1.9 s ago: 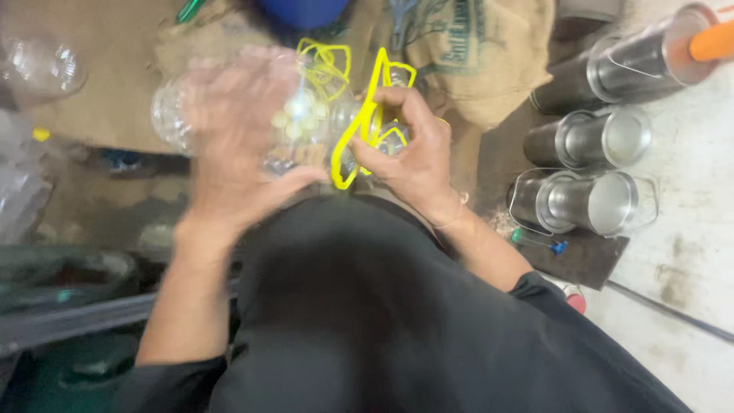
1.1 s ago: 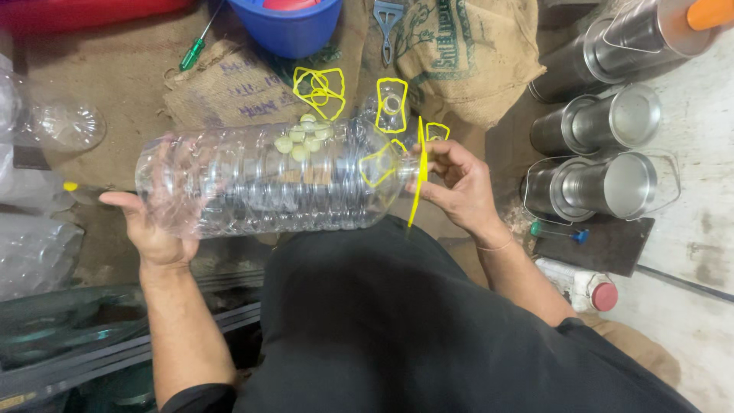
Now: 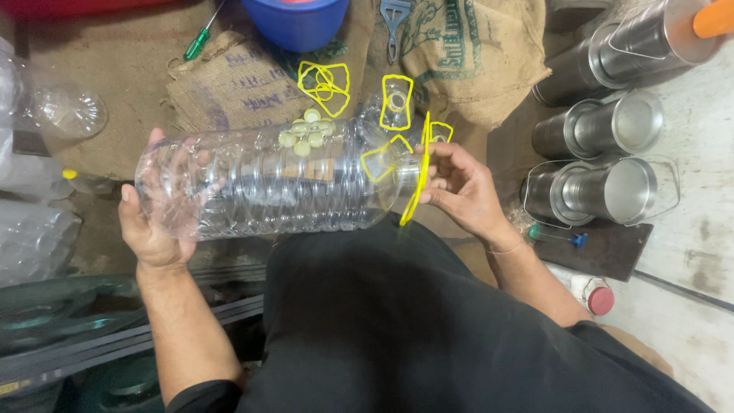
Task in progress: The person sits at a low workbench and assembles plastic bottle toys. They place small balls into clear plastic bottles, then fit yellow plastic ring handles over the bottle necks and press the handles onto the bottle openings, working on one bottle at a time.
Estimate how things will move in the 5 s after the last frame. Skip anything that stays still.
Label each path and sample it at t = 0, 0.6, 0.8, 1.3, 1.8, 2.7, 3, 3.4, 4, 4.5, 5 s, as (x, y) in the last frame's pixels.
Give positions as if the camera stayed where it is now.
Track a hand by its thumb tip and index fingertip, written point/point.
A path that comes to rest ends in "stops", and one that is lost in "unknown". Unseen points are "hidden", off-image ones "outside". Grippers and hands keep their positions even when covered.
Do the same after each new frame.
large clear ribbed plastic bottle: (275, 179) (276, 176) (276, 172) (271, 173) (266, 177) (281, 169) (296, 130) (278, 135) (270, 154) (272, 160) (269, 161)
yellow plastic ring handle: (421, 172) (422, 169) (427, 167) (426, 164) (424, 175) (418, 173) (370, 147) (298, 143) (274, 167) (277, 171) (278, 171)
left hand: (123, 189)/(159, 132) (120, 184)/(161, 125) (114, 179)/(160, 120) (109, 183)/(155, 124) (99, 185)/(147, 120) (129, 157)/(160, 121) (257, 174)/(246, 154) (296, 160)/(286, 148) (271, 169)/(260, 170) (275, 174)/(266, 173) (271, 178)/(267, 174)
right hand: (419, 193)/(421, 152) (417, 184)/(416, 145) (418, 186)/(424, 145) (414, 186)/(420, 142) (413, 190)/(413, 142) (404, 195)/(410, 155) (354, 178)/(375, 135) (301, 171)/(294, 142) (285, 167)/(292, 141) (286, 167)/(290, 161) (282, 164)/(284, 163)

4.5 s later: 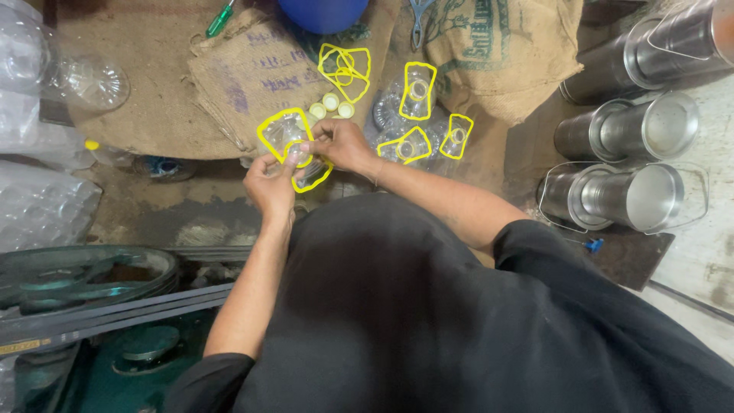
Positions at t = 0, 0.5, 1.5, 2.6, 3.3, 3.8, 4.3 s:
large clear ribbed plastic bottle: (291, 140) (288, 140) (252, 84) (296, 49) outside outside outside
yellow plastic ring handle: (296, 151) (296, 152) (286, 139) (316, 116) (320, 97) (329, 126) (383, 139)
left hand: (293, 154)/(285, 153) (289, 158)/(286, 154) (277, 155)/(268, 150) (293, 137)/(287, 128) (299, 118)/(291, 119) (299, 127)/(295, 125) (37, 209)/(52, 113)
right hand: (305, 148)/(309, 143) (301, 145)/(303, 144) (300, 133)/(308, 132) (347, 124)/(346, 116) (358, 99)/(367, 80) (351, 123)/(356, 105) (400, 128)/(401, 129)

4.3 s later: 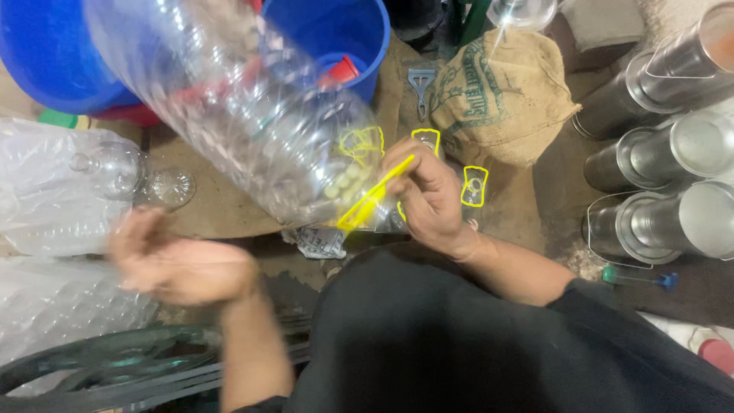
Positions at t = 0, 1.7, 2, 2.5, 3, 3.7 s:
large clear ribbed plastic bottle: (235, 106) (264, 244) (260, 216) (274, 210) (299, 206) (315, 220)
yellow plastic ring handle: (374, 195) (379, 247) (405, 199) (399, 191) (400, 198) (401, 212)
right hand: (385, 185)/(387, 185) (393, 256)/(388, 225) (412, 211)/(410, 187) (409, 226)/(416, 184) (417, 241)/(419, 180) (414, 257)/(419, 191)

